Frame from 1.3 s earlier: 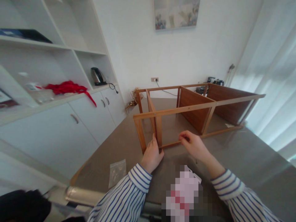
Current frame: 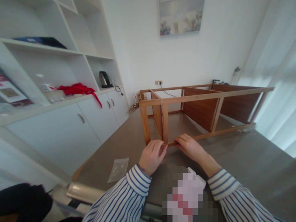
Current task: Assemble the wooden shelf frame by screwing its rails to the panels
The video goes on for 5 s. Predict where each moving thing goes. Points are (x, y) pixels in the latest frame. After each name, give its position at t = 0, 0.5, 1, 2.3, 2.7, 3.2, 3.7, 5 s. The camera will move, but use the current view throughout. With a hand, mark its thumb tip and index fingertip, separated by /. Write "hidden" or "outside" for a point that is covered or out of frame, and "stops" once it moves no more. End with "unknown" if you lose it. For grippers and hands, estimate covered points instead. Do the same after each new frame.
wooden shelf frame: (203, 110) (204, 109) (202, 105) (199, 102) (197, 101) (198, 101) stops
left hand: (166, 150)/(165, 145) (161, 146)/(162, 143) (163, 141)/(157, 129) (153, 132)/(154, 128) (152, 130)/(152, 123) (153, 129)/(154, 124) stops
right hand: (176, 145)/(174, 143) (176, 142)/(173, 137) (176, 141)/(172, 134) (172, 136)/(170, 129) stops

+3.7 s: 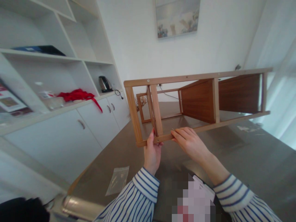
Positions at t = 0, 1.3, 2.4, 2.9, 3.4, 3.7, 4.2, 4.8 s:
right hand: (174, 140)/(171, 133) (174, 141)/(172, 133) (175, 144)/(170, 139) (165, 147)/(158, 145) (162, 145)/(157, 145) (160, 144)/(157, 145) (160, 143)/(160, 145) (175, 147)/(174, 145)

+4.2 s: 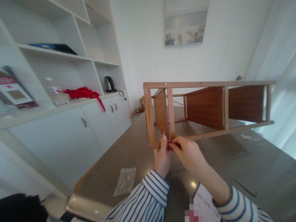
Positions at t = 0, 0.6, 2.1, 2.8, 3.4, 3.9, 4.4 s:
metal hex key: (246, 188) hidden (221, 169) (176, 147) (172, 147) (171, 148) (170, 150)
right hand: (172, 144)/(172, 147) (188, 149)/(185, 147) (224, 173)/(217, 172) (180, 149)/(180, 152) (177, 150)/(178, 154) (173, 151)/(172, 153) (175, 156)/(167, 152)

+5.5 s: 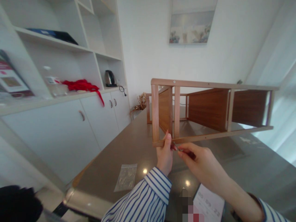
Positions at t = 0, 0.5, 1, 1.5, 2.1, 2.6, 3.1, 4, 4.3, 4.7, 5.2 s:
metal hex key: (179, 150) (179, 152) (177, 149) (178, 148) (178, 149) (178, 150) (177, 150) (177, 148) (177, 148) (177, 147) (173, 146)
right hand: (180, 154)/(176, 151) (178, 158)/(172, 152) (181, 159)/(177, 154) (181, 149)/(180, 157) (179, 147)/(181, 161) (179, 149)/(179, 157) (185, 156)/(183, 156) (177, 148)/(179, 155) (177, 147)/(178, 154) (178, 144)/(178, 151) (174, 144)/(174, 151)

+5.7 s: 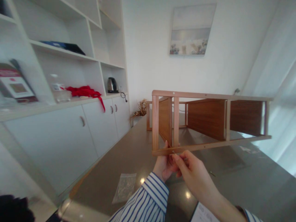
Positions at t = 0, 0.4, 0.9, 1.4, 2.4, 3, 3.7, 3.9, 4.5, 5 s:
left hand: (167, 142)/(178, 148) (169, 142)/(174, 147) (167, 141)/(174, 149) (167, 142)/(171, 153) (168, 142)/(176, 153) (170, 144)/(175, 152) (169, 144)/(174, 155) (169, 144)/(174, 154) (169, 143)/(174, 154) (169, 144)/(174, 160)
right hand: (176, 156)/(176, 164) (178, 160)/(177, 161) (179, 172)/(172, 165) (181, 173)/(177, 168) (180, 158)/(178, 166) (185, 168)/(176, 164) (189, 173)/(184, 170) (188, 172)/(183, 170) (186, 169)/(179, 163) (181, 163)/(177, 167)

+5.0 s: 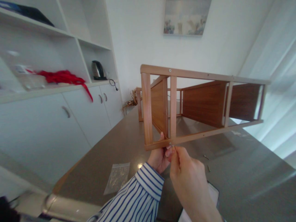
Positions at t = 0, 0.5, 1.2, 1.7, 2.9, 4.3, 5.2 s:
left hand: (163, 133)/(168, 149) (170, 140)/(173, 144) stops
right hand: (175, 153)/(172, 157) (178, 148)/(174, 149) (182, 156)/(173, 152) (181, 157)/(175, 159) (175, 158)/(168, 153) (180, 152)/(173, 156) (184, 155)/(177, 150)

